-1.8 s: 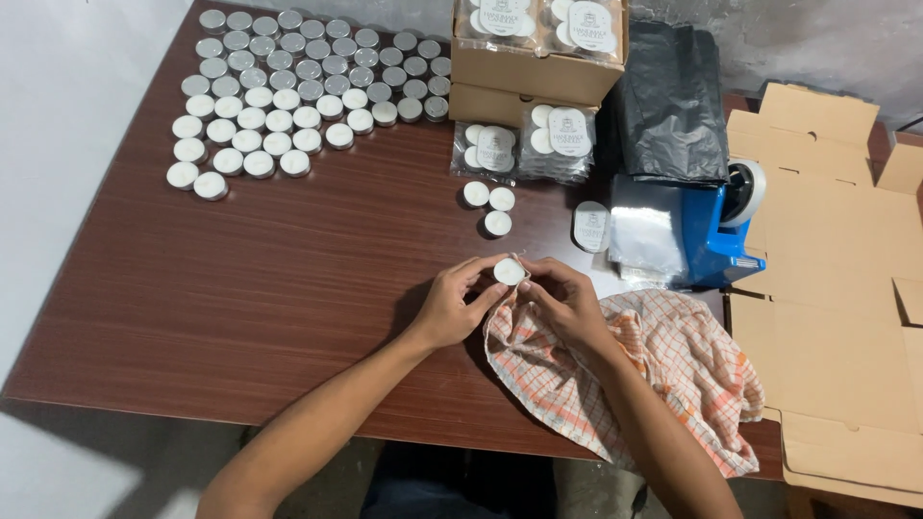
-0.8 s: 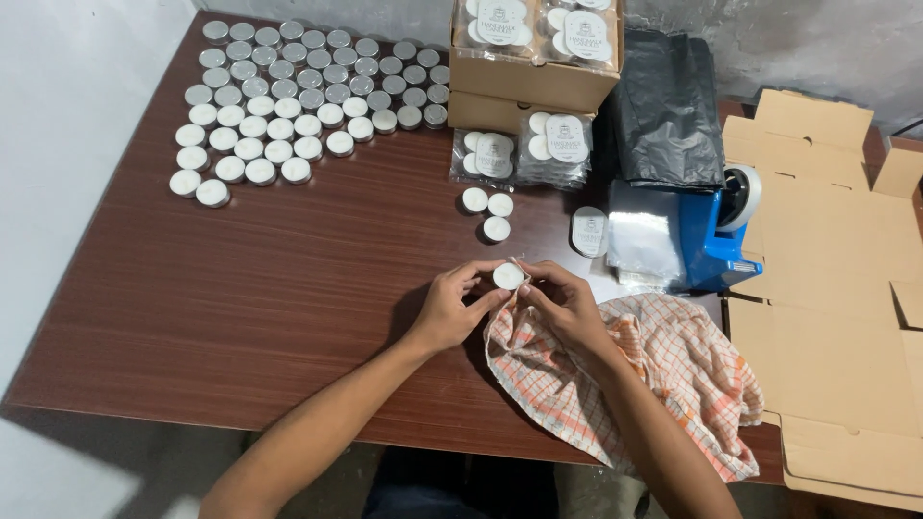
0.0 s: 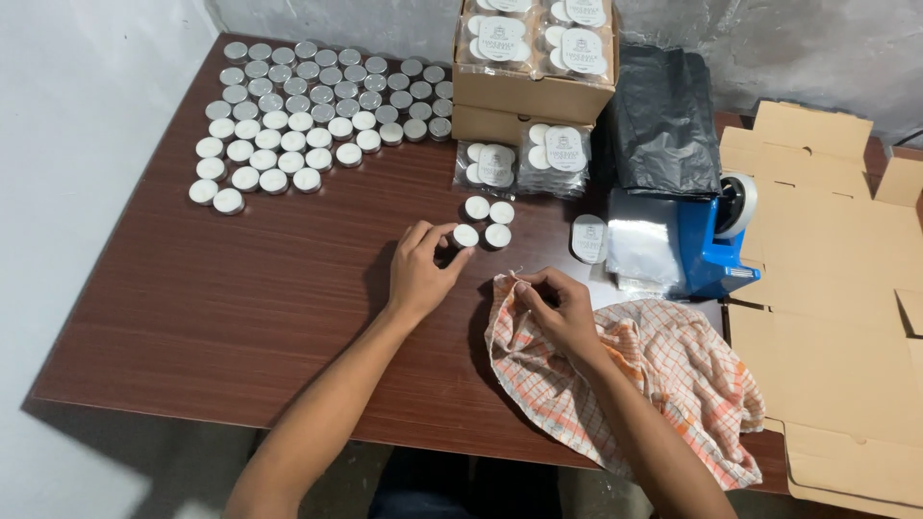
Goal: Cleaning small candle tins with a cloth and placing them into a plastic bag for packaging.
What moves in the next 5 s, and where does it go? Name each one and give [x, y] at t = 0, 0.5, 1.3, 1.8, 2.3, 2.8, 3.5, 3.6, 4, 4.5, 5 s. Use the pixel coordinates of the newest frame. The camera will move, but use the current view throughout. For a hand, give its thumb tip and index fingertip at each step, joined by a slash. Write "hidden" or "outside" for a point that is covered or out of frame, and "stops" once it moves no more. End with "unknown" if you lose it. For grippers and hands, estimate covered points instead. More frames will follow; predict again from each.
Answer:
checkered orange and white cloth: [652, 383] [649, 380] [659, 388] [681, 389] stops
clear plastic bag: [643, 242] [643, 242] [643, 242] [643, 242] [643, 242] [638, 240] [501, 324] [501, 323] [508, 330] [511, 290] [405, 204]
left hand: [470, 251]/[454, 229] [478, 251]/[460, 230] [450, 241]/[438, 220] [449, 245]/[440, 224] [457, 251]/[450, 230] [456, 248]/[450, 230] [439, 242]/[438, 226] [439, 244]/[440, 228] [491, 288]/[485, 262] [486, 290]/[487, 257] [380, 210]/[380, 199]
right hand: [514, 285]/[514, 282] [509, 288]/[513, 283] [716, 292]/[681, 308] [747, 384]/[752, 346] [644, 309]/[651, 295] [651, 269]/[644, 258] [523, 314]/[537, 288] [540, 298]/[559, 271] [552, 309]/[558, 303] [560, 281]/[575, 281] [460, 265]/[466, 215]

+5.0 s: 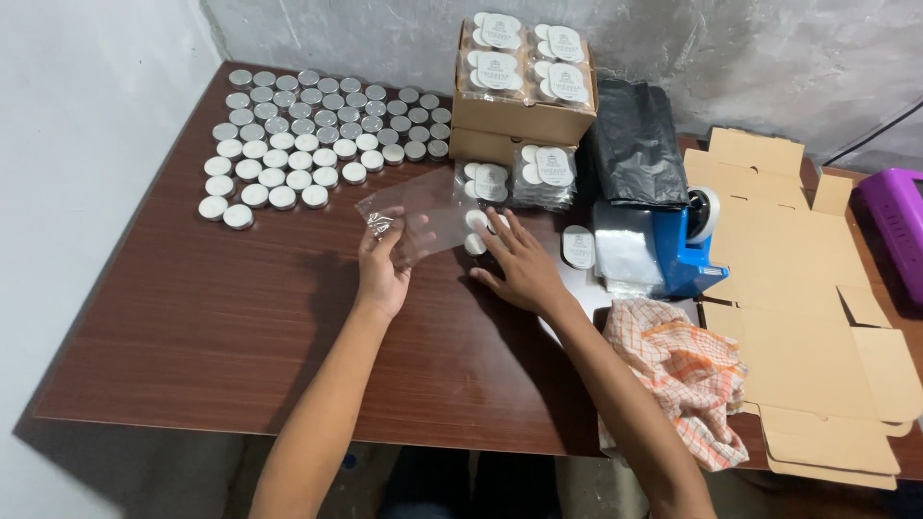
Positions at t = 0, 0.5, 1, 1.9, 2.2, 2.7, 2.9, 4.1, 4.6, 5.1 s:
small round candle tin: [475, 244] [517, 268] [531, 275] stops
small round candle tin: [476, 221] [526, 245] [546, 253] stops
small round candle tin: [499, 223] hidden hidden [566, 257] stops
small round candle tin: [501, 245] [501, 245] [501, 245] [501, 245] [557, 281] [570, 270] [563, 273] [533, 295] [517, 302] [463, 254]
clear plastic bag: [421, 215] [443, 226] [495, 244] [489, 241] [482, 239] [504, 254] [508, 262] [540, 274] [539, 282] [481, 225]
left hand: [398, 221]/[398, 211] [418, 227]/[418, 223] [478, 250]/[477, 230] [474, 244]/[469, 236] [471, 241]/[465, 235] [485, 253]/[478, 248] [493, 262]/[486, 257] [514, 291]/[525, 275] [526, 318]/[530, 285] [465, 242]/[466, 234]
right hand: [471, 271]/[475, 225] [512, 302]/[518, 251] [538, 264]/[543, 244] [567, 258]/[571, 252] [552, 290]/[571, 269] [561, 283]/[579, 246] [555, 287]/[567, 253] [584, 298]/[585, 262] [589, 295]/[583, 269] [555, 283]/[554, 254]

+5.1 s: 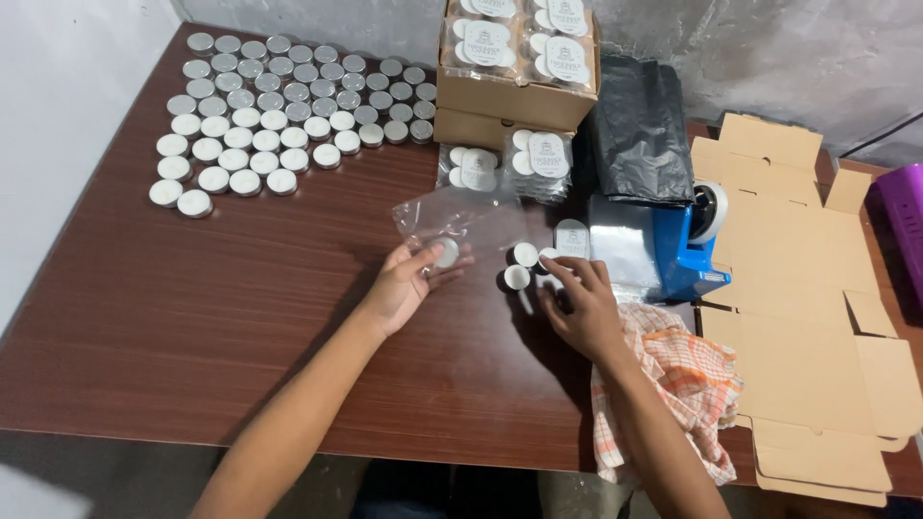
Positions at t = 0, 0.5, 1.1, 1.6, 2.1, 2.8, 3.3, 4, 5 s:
small round candle tin: [516, 277] [552, 299] [582, 273] [550, 305] [534, 306] [488, 268] [466, 273] [475, 274] [483, 288]
small round candle tin: [549, 258] [549, 258] [549, 258] [549, 258] [549, 258] [549, 258] [549, 258] [577, 274] [523, 317]
small round candle tin: [443, 252] [451, 262] [470, 283] [491, 310] [489, 309] [478, 297] [481, 300] [482, 301] [488, 317]
clear plastic bag: [460, 226] [474, 236] [503, 264] [522, 294] [521, 294] [507, 277] [507, 275] [513, 279] [520, 300]
left hand: [442, 244]/[444, 234] [450, 249]/[455, 244] [470, 281]/[480, 263] [491, 316]/[502, 292] [491, 315]/[504, 292] [474, 304]/[490, 268] [474, 307]/[493, 272] [486, 300]/[496, 271] [493, 309]/[503, 289]
right hand: [542, 289]/[541, 258] [543, 310]/[545, 295] [578, 291]/[588, 260] [554, 322]/[548, 278] [550, 322]/[547, 320] [592, 276]/[585, 264] [571, 300]/[568, 260] [567, 293]/[582, 262] [594, 300]/[591, 268]

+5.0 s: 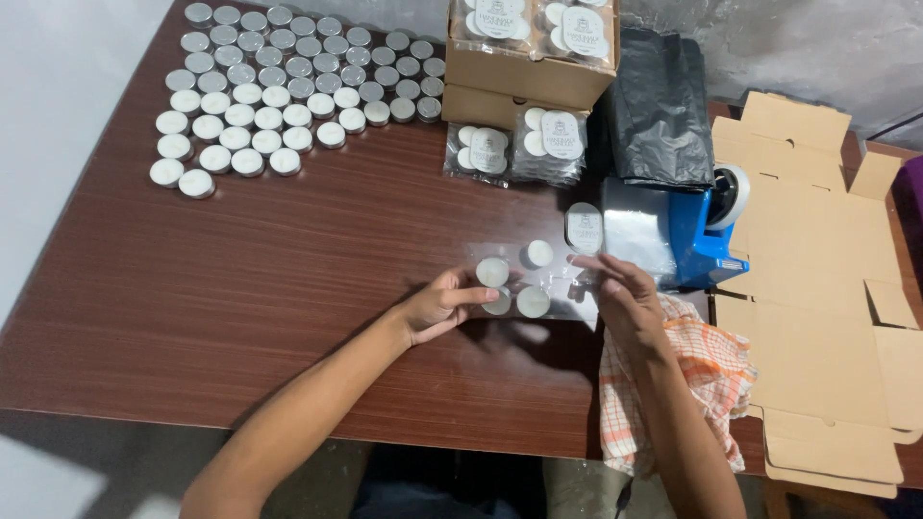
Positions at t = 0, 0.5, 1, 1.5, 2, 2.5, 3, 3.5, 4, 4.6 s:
small round candle tin: [492, 271] [468, 247] [479, 261] [487, 266] [497, 283] [488, 284] [508, 302] [519, 320] [514, 319] [509, 317]
small round candle tin: [539, 252] [539, 252] [573, 261] [582, 261] [544, 285] [522, 279] [528, 287] [529, 301] [527, 300] [519, 297]
small round candle tin: [534, 301] [507, 269] [516, 285] [521, 295] [530, 312] [529, 310] [553, 297] [556, 299] [553, 298] [546, 294]
small round candle tin: [498, 301] [480, 277] [486, 289] [490, 295] [498, 314] [497, 311] [534, 311] [548, 318] [544, 319] [539, 318]
clear plastic bag: [531, 284] [507, 248] [518, 266] [525, 275] [530, 295] [529, 288] [534, 286] [537, 288] [533, 289] [527, 286]
left hand: [502, 293]/[513, 273] [483, 265]/[499, 242] [495, 277]/[508, 254] [500, 286]/[510, 264] [514, 301]/[525, 283] [505, 297]/[515, 277] [511, 286]/[519, 269] [513, 294]/[516, 281] [519, 275]/[542, 271] [507, 280]/[525, 272]
right hand: [607, 285]/[604, 251] [548, 286]/[559, 264] [560, 279]/[574, 248] [574, 281]/[584, 244] [556, 301]/[554, 263] [613, 281]/[592, 261] [565, 279]/[569, 274] [562, 275]/[564, 266] [563, 274]/[562, 268] [624, 247]/[610, 231]

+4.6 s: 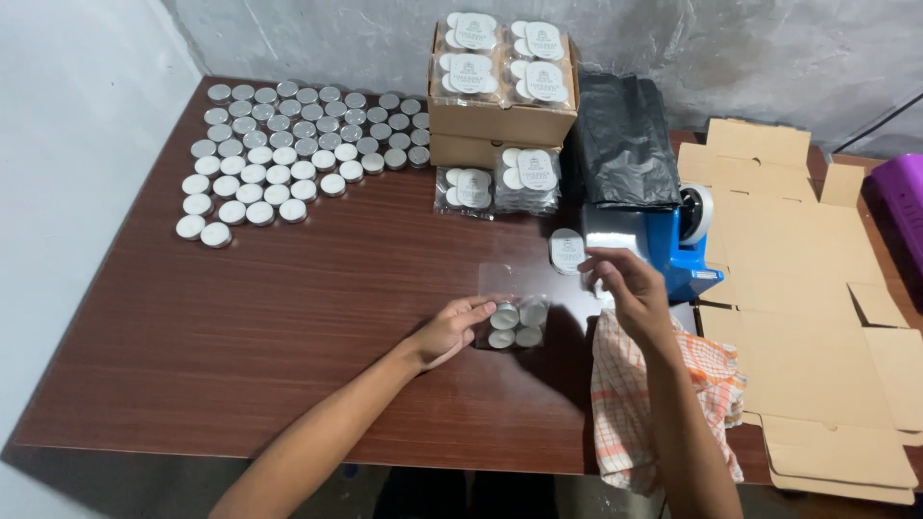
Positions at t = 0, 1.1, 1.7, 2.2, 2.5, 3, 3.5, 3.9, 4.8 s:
oval printed label card: [567, 249] [567, 249] [567, 249] [568, 242] [569, 244] [572, 241] [574, 238] [560, 234] [519, 303]
right hand: [597, 264]/[584, 251] [564, 272]/[560, 228] [560, 273]/[561, 230] [567, 274]/[567, 224] [567, 276]/[561, 216] [578, 242]/[565, 217] [579, 235]/[570, 223] [567, 227]/[561, 211] [528, 284]/[520, 278]

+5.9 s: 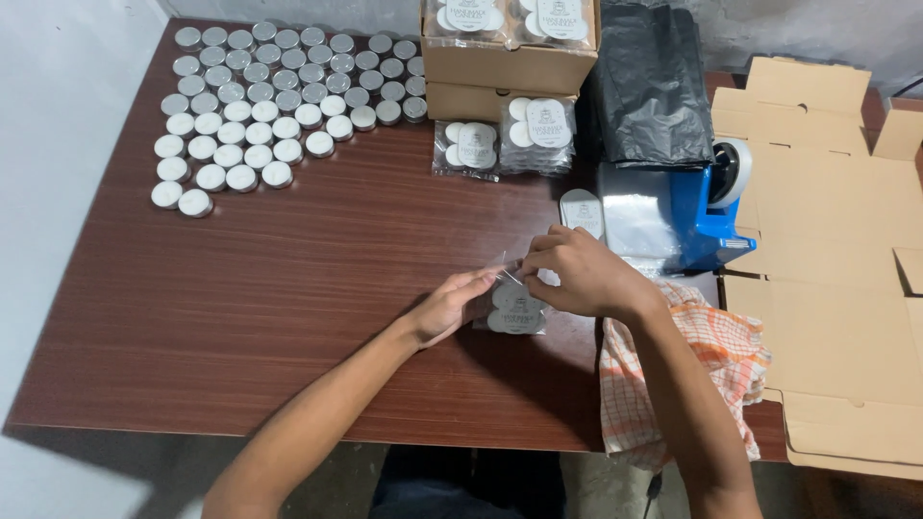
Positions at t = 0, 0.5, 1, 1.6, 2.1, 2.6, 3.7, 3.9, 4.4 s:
small round candle tin: [500, 321] [499, 320] [491, 311] hidden hidden hidden hidden hidden [501, 267]
clear plastic bag: [516, 296] [515, 286] [509, 276] [515, 255] [517, 256] [521, 261] [520, 273] stops
oval printed label card: [516, 300] [518, 303] [512, 294] [514, 266] [515, 274] [521, 282] stops
left hand: [495, 275]/[512, 262] [501, 273]/[522, 272] [485, 263]/[509, 251] [482, 259]/[484, 248] [488, 264]/[484, 256] [485, 263]/[481, 273] [492, 276]/[494, 262] [494, 277]/[495, 262] [505, 288]/[501, 271]
right hand: [525, 279]/[527, 286] [555, 250]/[555, 242] [535, 276]/[535, 240] [551, 256]/[547, 246] [552, 255]/[552, 258] [557, 260]/[567, 273] [537, 286]/[541, 261] [539, 286]/[540, 266] [536, 281]/[540, 273]

